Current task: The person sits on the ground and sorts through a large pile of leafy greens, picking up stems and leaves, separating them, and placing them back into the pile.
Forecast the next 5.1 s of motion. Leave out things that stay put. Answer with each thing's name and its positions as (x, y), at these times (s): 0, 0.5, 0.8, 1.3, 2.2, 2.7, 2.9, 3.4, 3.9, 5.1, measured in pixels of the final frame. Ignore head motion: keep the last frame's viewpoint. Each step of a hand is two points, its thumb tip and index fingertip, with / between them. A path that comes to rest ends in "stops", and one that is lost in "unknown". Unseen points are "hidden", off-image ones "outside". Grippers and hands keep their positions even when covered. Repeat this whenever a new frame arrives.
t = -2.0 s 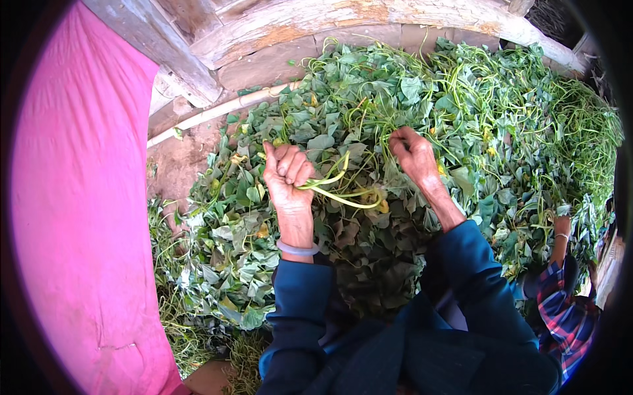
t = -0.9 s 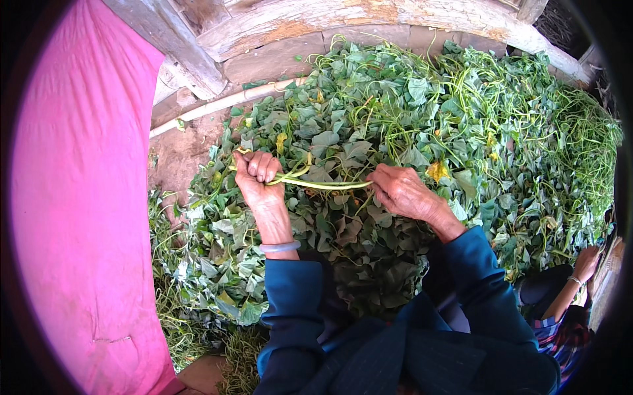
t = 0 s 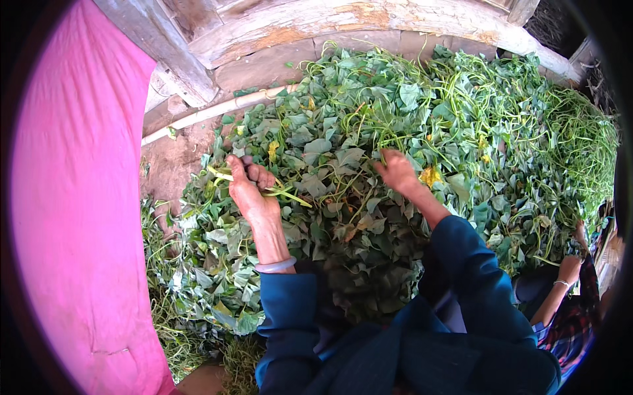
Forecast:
bunch of green stems: (263, 187) (268, 179) (262, 177) (258, 158) (286, 154) (270, 157) (293, 153) (330, 176) (327, 169) (325, 189)
long leafy vine: hidden (374, 160) (367, 101) (356, 134) (337, 121) (309, 128) (339, 118) (377, 151) (362, 154) (363, 135)
left hand: (227, 157)/(248, 162) (249, 148)/(270, 149) (252, 147)/(270, 150) (277, 142)/(285, 141) (312, 146)/(309, 142) (294, 150)/(295, 150) (322, 155)/(322, 153) (354, 177)/(351, 181) (352, 170)/(350, 165) (340, 180)/(338, 182)
right hand: (375, 164)/(385, 153) (375, 163)/(380, 163) (402, 74)/(396, 77) (380, 103)/(373, 98) (395, 112)/(414, 93) (380, 193)/(389, 170) (394, 147)/(409, 111) (442, 128)/(436, 128) (345, 202)/(334, 175) (450, 129)/(452, 130)

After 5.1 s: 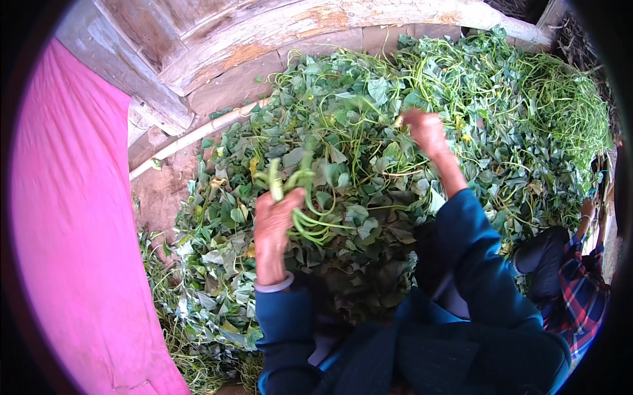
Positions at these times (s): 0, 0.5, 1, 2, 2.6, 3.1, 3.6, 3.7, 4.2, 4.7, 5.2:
bunch of green stems: (290, 202) (300, 188) (289, 200) (301, 181) (309, 189) (292, 187) (302, 181) (304, 183) (289, 186) (298, 178) (256, 188)
long leafy vine: (316, 143) (324, 128) (310, 114) (337, 159) (339, 171) (331, 170) (339, 176) (339, 178) (373, 155) (342, 170) (361, 159)
left hand: (302, 191)/(301, 193) (314, 175)/(310, 176) (297, 176)/(298, 181) (320, 176)/(320, 178) (324, 182)/(323, 190) (299, 175)/(303, 184) (307, 168)/(310, 177) (307, 169)/(310, 179) (297, 170)/(304, 176) (316, 168)/(315, 170) (260, 167)/(264, 168)
right hand: (404, 117)/(406, 118) (336, 155)/(327, 160) (369, 134)/(369, 137) (332, 162)/(334, 164) (355, 165)/(353, 161) (336, 161)/(339, 166) (321, 177)/(317, 184) (323, 178)/(321, 187) (360, 135)/(361, 138) (332, 182)/(330, 185) (354, 150)/(355, 155)

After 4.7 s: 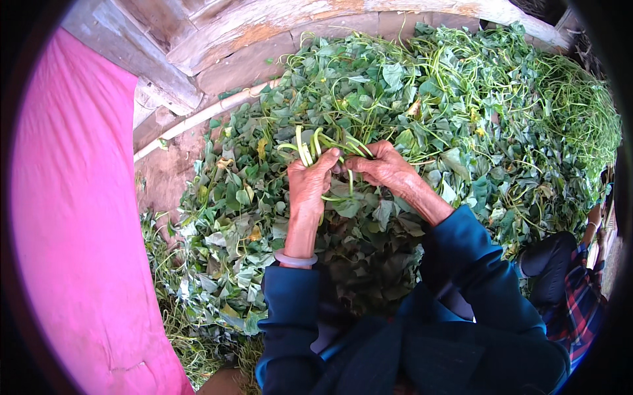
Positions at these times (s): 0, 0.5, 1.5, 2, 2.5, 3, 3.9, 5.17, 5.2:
bunch of green stems: (315, 158) (269, 166) (42, 211) (271, 179) (301, 171) (336, 173) (311, 167) stops
long leafy vine: (362, 153) (382, 144) (369, 159) (365, 158) (378, 146) (358, 150) hidden hidden hidden
left hand: (334, 149)/(334, 151) (275, 144)/(279, 146) (90, 172)/(97, 148) (286, 159)/(278, 139) (324, 156)/(322, 160) (364, 172)/(361, 170) (338, 159)/(335, 158) (326, 169)/(328, 165) (328, 170)/(330, 167)
right hand: (350, 165)/(348, 168) (376, 133)/(376, 138) (359, 166)/(364, 171) (354, 164)/(352, 166) (363, 143)/(355, 148) (343, 153)/(334, 159) (349, 173)/(356, 166) (364, 151)/(367, 152) (368, 145)/(371, 146)

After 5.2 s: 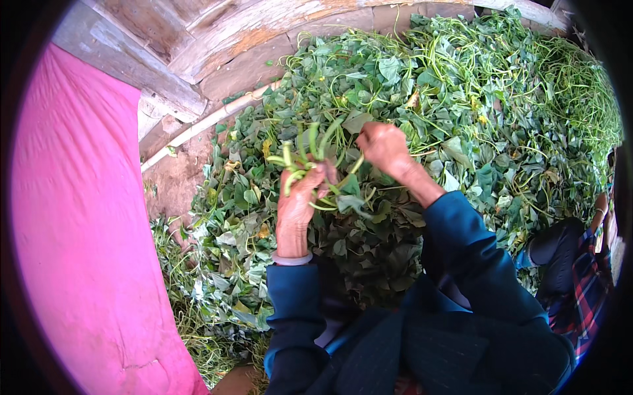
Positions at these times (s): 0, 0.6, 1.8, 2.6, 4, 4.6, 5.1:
bunch of green stems: (309, 166) (305, 162) (307, 161) (248, 177) (208, 206) (201, 199) (279, 161)
thin green vine stem: hidden hidden hidden hidden hidden (292, 128) (305, 144)
left hand: (322, 166)/(324, 163) (320, 159)/(323, 163) (324, 161)/(328, 167) (243, 155)/(252, 158) (179, 194)/(196, 193) (204, 179)/(210, 181) (292, 149)/(298, 150)
right hand: (362, 140)/(366, 141) (344, 182)/(339, 169) (342, 170)/(349, 168) (342, 175)/(339, 178) (284, 198)/(287, 193) (289, 129)/(287, 131) (310, 176)/(314, 168)

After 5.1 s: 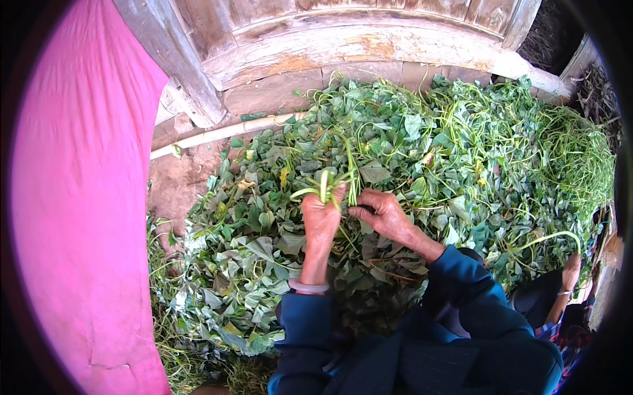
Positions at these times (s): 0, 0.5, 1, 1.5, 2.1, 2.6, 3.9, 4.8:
bunch of green stems: (325, 193) (349, 202) (353, 209) (378, 203) (327, 197) (318, 200) (364, 197) (305, 201)
thin green vine stem: (353, 183) (380, 186) (387, 195) (390, 198) (350, 199) (350, 204) hidden hidden
left hand: (342, 184)/(345, 187) (374, 210)/(369, 206) (373, 218)/(370, 214) (394, 206)/(390, 217) (343, 186)/(344, 188) (326, 183)/(329, 183) (377, 207)/(366, 211) (309, 176)/(315, 179)
right hand: (353, 213)/(357, 206) (391, 176)/(378, 181) (403, 187)/(400, 175) (397, 193)/(393, 183) (368, 213)/(365, 197) (372, 214)/(369, 214) (391, 191)/(386, 180) (393, 184)/(388, 186)

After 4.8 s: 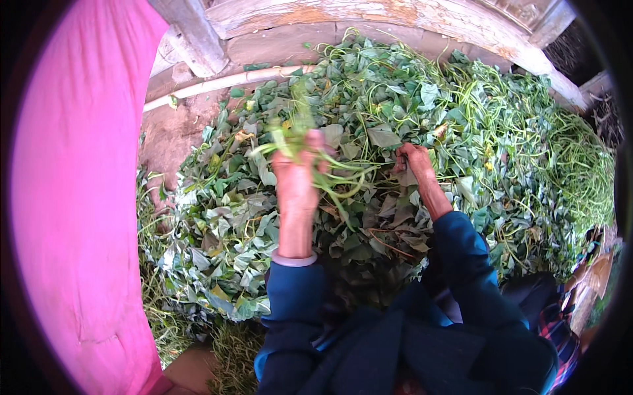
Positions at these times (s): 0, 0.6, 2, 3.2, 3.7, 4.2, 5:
bunch of green stems: (307, 160) (253, 166) (364, 163) (373, 175) (379, 178) (360, 166) (371, 172)
branched green vine stem: hidden (368, 176) (404, 115) (408, 123) (416, 135) (372, 132) (398, 165)
left hand: (314, 131)/(321, 135) (250, 138)/(251, 135) (389, 161)/(383, 152) (395, 173)/(389, 168) (402, 176)/(396, 175) (379, 152)/(373, 150) (388, 171)/(385, 158)
right hand: (401, 151)/(395, 153) (376, 197)/(376, 192) (392, 154)/(386, 144) (449, 134)/(447, 127) (422, 145)/(418, 139) (391, 174)/(382, 169) (390, 166)/(384, 168)

